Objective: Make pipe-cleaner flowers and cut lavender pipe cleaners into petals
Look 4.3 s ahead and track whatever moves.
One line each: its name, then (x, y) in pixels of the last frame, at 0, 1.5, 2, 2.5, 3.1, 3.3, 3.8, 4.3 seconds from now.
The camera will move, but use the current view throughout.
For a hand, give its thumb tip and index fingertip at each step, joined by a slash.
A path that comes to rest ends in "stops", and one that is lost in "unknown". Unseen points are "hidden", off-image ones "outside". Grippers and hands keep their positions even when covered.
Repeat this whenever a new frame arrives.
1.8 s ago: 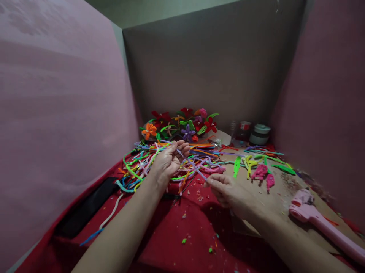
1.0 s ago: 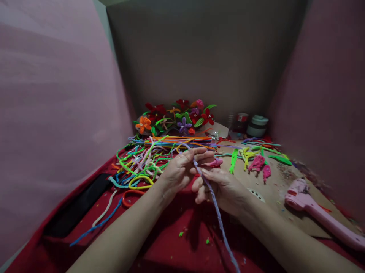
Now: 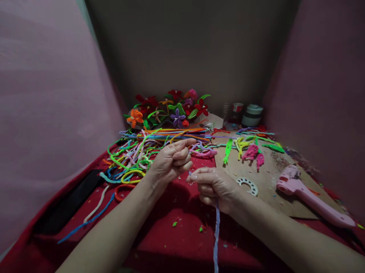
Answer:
lavender pipe cleaner: (217, 209) (218, 201) (221, 199) (219, 200) stops
red and yellow handled scissors: (123, 190) (153, 185) hidden hidden (172, 176) (173, 177) (173, 178) (176, 182)
left hand: (187, 144)/(196, 140) (149, 186)/(158, 184) unknown
right hand: (191, 177)/(193, 179) (205, 168)/(201, 169) (204, 170)/(203, 171) (202, 169)/(201, 171) (200, 175)/(203, 174) (201, 176)/(205, 175) (201, 174)/(205, 175) (201, 173)/(203, 174)

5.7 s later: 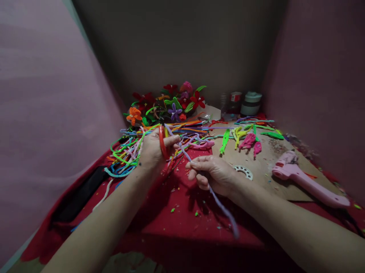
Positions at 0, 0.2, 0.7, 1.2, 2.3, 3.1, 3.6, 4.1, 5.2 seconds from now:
lavender pipe cleaner: (197, 169) (188, 165) (209, 121) (245, 131) (226, 145) (250, 146) (254, 146) (254, 145) (260, 139)
red and yellow handled scissors: (164, 138) (152, 132) (158, 138) (181, 144) (183, 146) (193, 156) (193, 155) (192, 156) (185, 157)
left hand: (181, 138)/(174, 128) (169, 131)/(161, 123) (174, 137)/(169, 131) (197, 155)/(194, 146) (195, 159)/(195, 145) (188, 167)/(191, 156) (186, 166)/(190, 154) (182, 164)/(188, 155) (184, 164)/(189, 159)
right hand: (191, 164)/(189, 168) (189, 169)/(187, 172) (202, 146)/(201, 144) (199, 151)/(198, 149) (197, 154)/(199, 154) (211, 141)/(213, 142) (213, 138)/(215, 142) (212, 138)/(214, 141) (223, 129)/(225, 132)

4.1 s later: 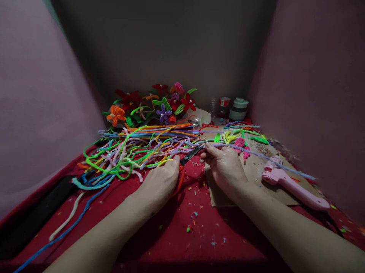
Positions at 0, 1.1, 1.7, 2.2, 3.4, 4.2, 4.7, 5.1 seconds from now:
lavender pipe cleaner: (248, 151) (254, 145) (191, 152) (189, 153) (185, 145) (177, 143) (176, 146) (181, 150)
red and yellow handled scissors: (184, 162) (176, 164) (179, 184) stops
left hand: (172, 172)/(178, 161) (174, 172)/(179, 165) (181, 148)/(186, 160) (189, 157)/(189, 162) (191, 155)/(191, 160) (192, 153)/(190, 162) (186, 149)/(182, 155) (191, 154)/(187, 159)
right hand: (205, 143)/(207, 147) (217, 134)/(219, 137) (202, 145)/(201, 149) (197, 150)/(196, 154) (187, 162)/(190, 172) (190, 159)/(193, 161) (187, 166)/(192, 171) (186, 164)/(188, 167)

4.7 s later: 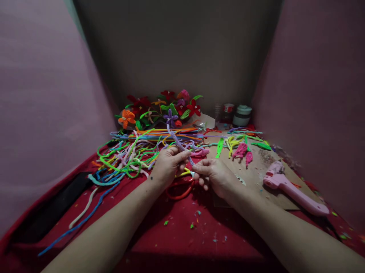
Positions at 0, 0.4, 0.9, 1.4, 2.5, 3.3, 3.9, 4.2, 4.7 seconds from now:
lavender pipe cleaner: (182, 149) (187, 152) (187, 152) (188, 153) (188, 172) (196, 159) (191, 154) (191, 156) (192, 150)
left hand: (192, 152)/(188, 157) (197, 156)/(192, 161) (195, 155)/(188, 164) (195, 157)/(188, 167) (193, 163)/(188, 167) (192, 162)/(188, 169) (193, 157)/(188, 164) (195, 159)/(192, 165) (194, 162)/(191, 166)
right hand: (192, 168)/(197, 172) (192, 165)/(194, 168) (192, 166)/(193, 168) (194, 165)/(194, 166) (196, 169)/(193, 176) (193, 167)/(196, 174) (193, 162)/(192, 168) (193, 162)/(192, 164) (198, 160)/(190, 152)

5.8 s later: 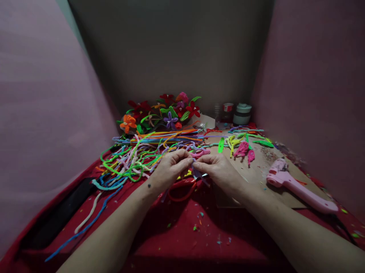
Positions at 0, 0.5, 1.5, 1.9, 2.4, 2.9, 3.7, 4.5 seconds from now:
lavender pipe cleaner: (194, 165) (195, 175) (195, 161) (198, 153) (198, 156) (199, 155) (198, 157) (194, 158)
left hand: (194, 160)/(191, 166) (196, 161)/(190, 168) (195, 159)/(193, 164) (200, 165)/(197, 168) (201, 172)/(194, 174) (202, 177)/(196, 174) (197, 171)/(197, 175) (198, 167)/(193, 171)
right hand: (192, 164)/(195, 173) (192, 170)/(193, 174) (192, 166)/(198, 171) (199, 157)/(200, 159) (199, 156)/(201, 158) (200, 155)/(204, 159) (200, 156)/(203, 159) (195, 162)/(197, 165)

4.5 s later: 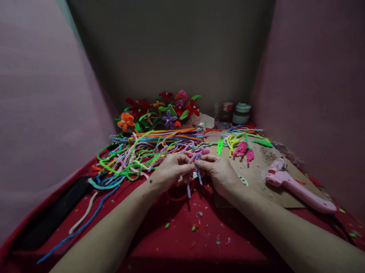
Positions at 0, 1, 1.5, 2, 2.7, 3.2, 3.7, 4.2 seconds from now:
left hand: (198, 167)/(193, 171) (197, 169)/(195, 174) (193, 157)/(192, 160) (196, 161)/(194, 161) (191, 165)/(193, 163) (191, 164)/(192, 161) (189, 165)/(191, 162) (201, 167)/(196, 166)
right hand: (196, 162)/(198, 165) (196, 159)/(197, 165) (193, 166)/(193, 171) (195, 163)/(196, 170) (195, 164)/(197, 170) (195, 164)/(198, 170) (196, 164)/(200, 172) (196, 162)/(195, 166)

